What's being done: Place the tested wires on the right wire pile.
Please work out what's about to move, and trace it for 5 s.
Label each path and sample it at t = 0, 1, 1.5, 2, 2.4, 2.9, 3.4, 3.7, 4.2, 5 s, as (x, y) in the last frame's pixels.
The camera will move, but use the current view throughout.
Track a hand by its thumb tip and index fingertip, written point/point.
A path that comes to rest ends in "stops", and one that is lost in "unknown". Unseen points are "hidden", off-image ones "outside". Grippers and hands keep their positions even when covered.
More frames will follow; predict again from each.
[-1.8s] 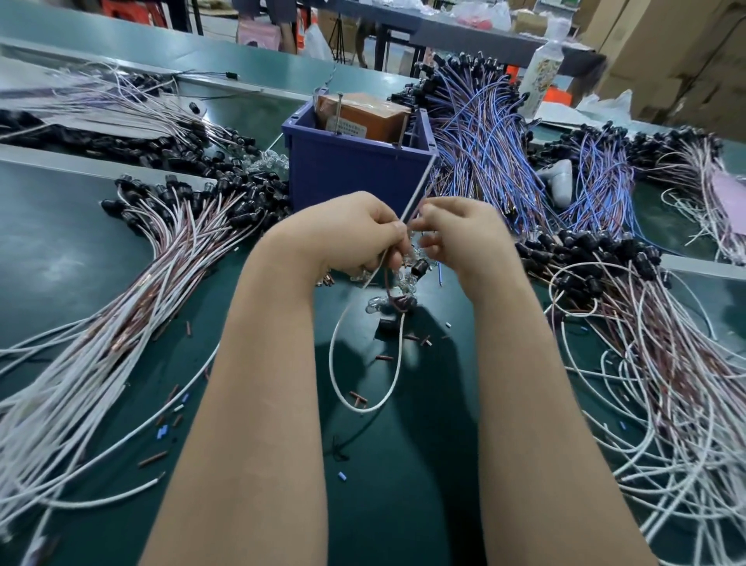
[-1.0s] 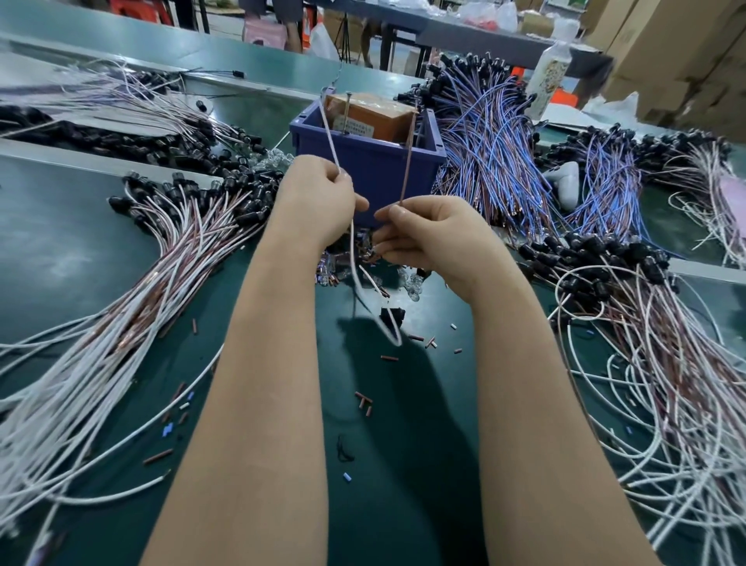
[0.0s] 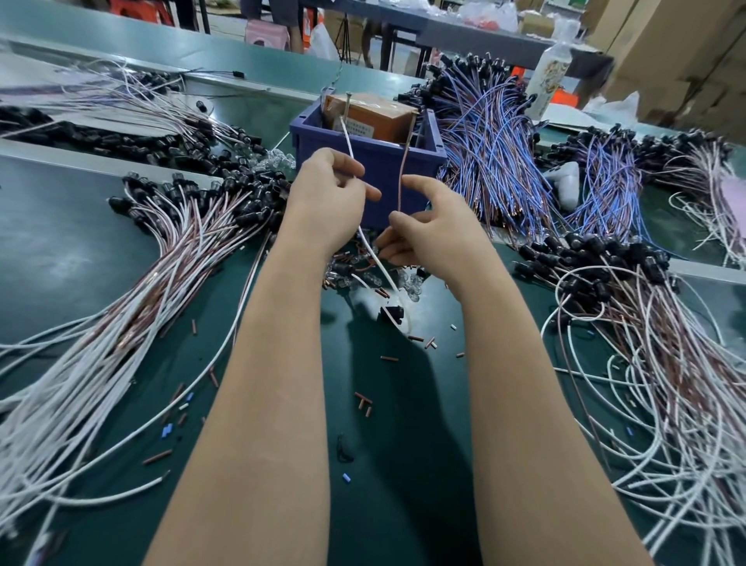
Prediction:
white and brown wire pair with black socket: (385, 280) (382, 285) (383, 287) (383, 284) (354, 297) (337, 301) (370, 278) (376, 268) (374, 251) (369, 265)
left hand: (349, 178)/(361, 166) (358, 181)/(370, 169) (357, 182)/(368, 170) (358, 185)/(371, 171) (369, 180)/(378, 207) (351, 189)/(359, 212) (406, 220)/(403, 227) (404, 220)/(409, 218) (403, 206)/(403, 193) (404, 197)/(402, 207)
right hand: (391, 214)/(396, 178) (393, 220)/(394, 183) (398, 218)/(392, 181) (399, 215)/(390, 183) (361, 228)/(355, 242) (344, 260)/(347, 250) (404, 195)/(408, 206) (440, 191)/(436, 205) (423, 185)/(408, 185) (425, 180)/(418, 184)

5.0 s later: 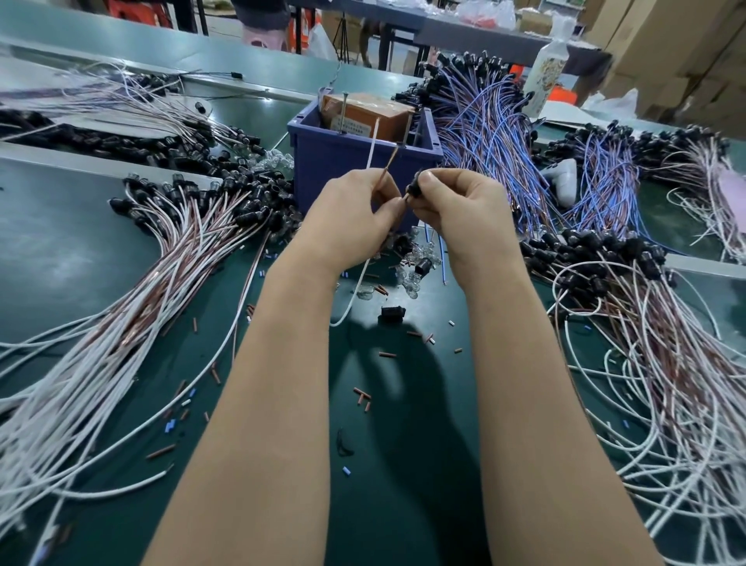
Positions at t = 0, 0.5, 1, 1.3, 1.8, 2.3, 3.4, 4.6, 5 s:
white and brown wire pair with black socket: (367, 263) (389, 266) (385, 265) (360, 269) (357, 259) (363, 248) (373, 237) (337, 297) (366, 303)
left hand: (401, 195)/(399, 204) (418, 206)/(413, 215) (407, 205)/(398, 196) (379, 216)/(375, 205) (377, 214)/(382, 197) (386, 211)/(396, 196) (399, 215)/(406, 212) (329, 153)/(343, 204) (310, 161)/(307, 158)
right hand: (421, 178)/(415, 181) (416, 174)/(417, 185) (397, 184)/(399, 205) (388, 211)/(380, 248) (381, 234)/(385, 240) (402, 187)/(405, 179) (409, 191)/(415, 206) (336, 260)/(331, 265) (387, 217)/(384, 247)

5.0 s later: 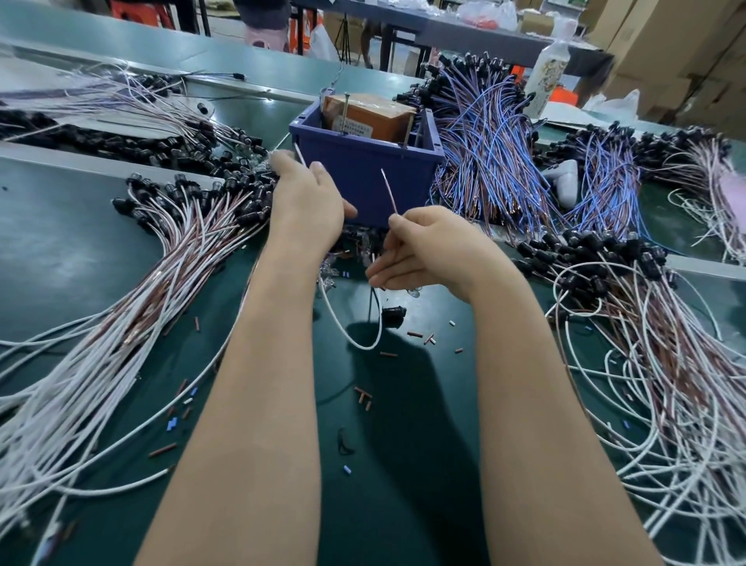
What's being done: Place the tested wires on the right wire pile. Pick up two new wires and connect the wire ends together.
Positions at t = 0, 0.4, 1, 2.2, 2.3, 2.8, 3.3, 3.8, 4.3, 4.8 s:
white and brown wire pair with black socket: (367, 303) (375, 286) (372, 278) (380, 277) (379, 277) (381, 277) (384, 277) (384, 276) (385, 277) (383, 289)
left hand: (312, 161)/(309, 159) (312, 177)/(331, 162) (325, 177)/(337, 147) (335, 181)/(344, 151) (334, 181)/(343, 150) (328, 177)/(337, 149) (323, 172)/(333, 147) (345, 176)/(352, 150) (345, 173)/(354, 145) (331, 198)/(347, 217)
right hand: (388, 218)/(385, 247) (400, 215)/(388, 212) (425, 195)/(432, 171) (429, 195)/(416, 168) (429, 194)/(417, 166) (429, 193)/(415, 160) (434, 192)/(425, 158) (434, 192)/(431, 157) (422, 191)/(415, 158) (384, 235)/(391, 236)

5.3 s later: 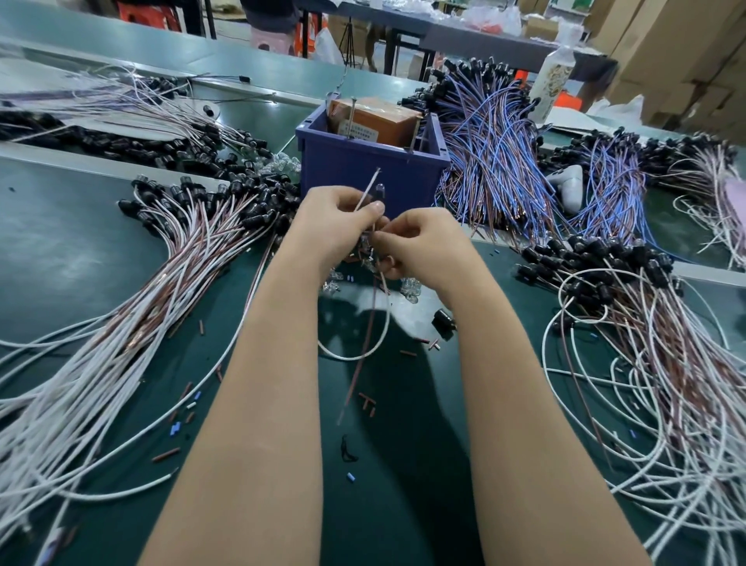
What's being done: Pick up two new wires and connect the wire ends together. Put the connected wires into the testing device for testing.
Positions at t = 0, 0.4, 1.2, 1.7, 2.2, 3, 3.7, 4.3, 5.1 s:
white and brown wire pair with black socket: (380, 289) (370, 270) (363, 276) (367, 262) (366, 214) (372, 184) (384, 185) (395, 185) (367, 184)
small clear light bulb: hidden hidden hidden hidden hidden (417, 158) (430, 169) (389, 123) (321, 46)
left hand: (379, 207)/(385, 215) (400, 210)/(408, 213) (392, 210)/(378, 231) (398, 190)/(395, 182) (394, 173)/(404, 150) (399, 190)/(408, 171) (420, 189)/(423, 177) (419, 192)/(417, 188) (334, 96)/(338, 98)
right hand: (370, 238)/(378, 246) (403, 193)/(396, 203) (393, 198)/(379, 219) (377, 242)/(364, 242) (369, 265)/(366, 259) (429, 158)/(426, 143) (430, 160)/(422, 154) (428, 164)/(420, 169) (408, 233)/(394, 227)

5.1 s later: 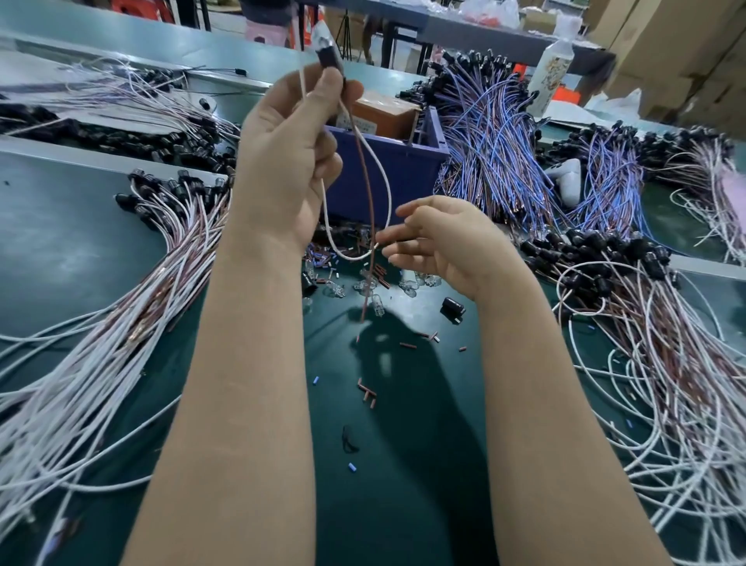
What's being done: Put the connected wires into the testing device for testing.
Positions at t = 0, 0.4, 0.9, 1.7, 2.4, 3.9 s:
white and brown wire pair with black socket: (367, 175) (331, 184) (319, 254) (377, 303) (377, 301) (531, 234)
small clear light bulb: (321, 35) (271, 68) (330, 172) (394, 285) (394, 291) hidden
left hand: (334, 86)/(339, 88) (296, 96)/(294, 105) (327, 139)/(329, 163) (299, 155)/(314, 138) (338, 161)/(346, 163) (589, 180)/(564, 211)
right hand: (407, 225)/(394, 219) (354, 198)/(336, 161) (312, 222)/(312, 209) (396, 213)/(403, 168) (395, 218)/(392, 175) (605, 97)/(605, 117)

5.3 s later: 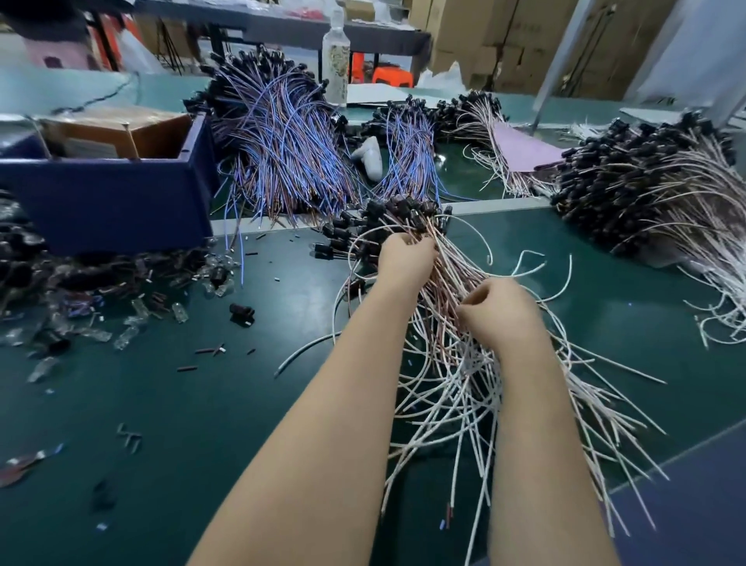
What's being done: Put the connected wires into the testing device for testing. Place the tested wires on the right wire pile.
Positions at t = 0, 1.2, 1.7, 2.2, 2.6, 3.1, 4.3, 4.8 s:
white and brown wire pair with black socket: hidden hidden hidden hidden (84, 222) (127, 302) (131, 266) (132, 310)
left hand: (428, 245)/(418, 241) outside outside outside/(25, 188) (2, 181)/(43, 186) (128, 228)/(154, 251) (111, 236)/(129, 264) outside

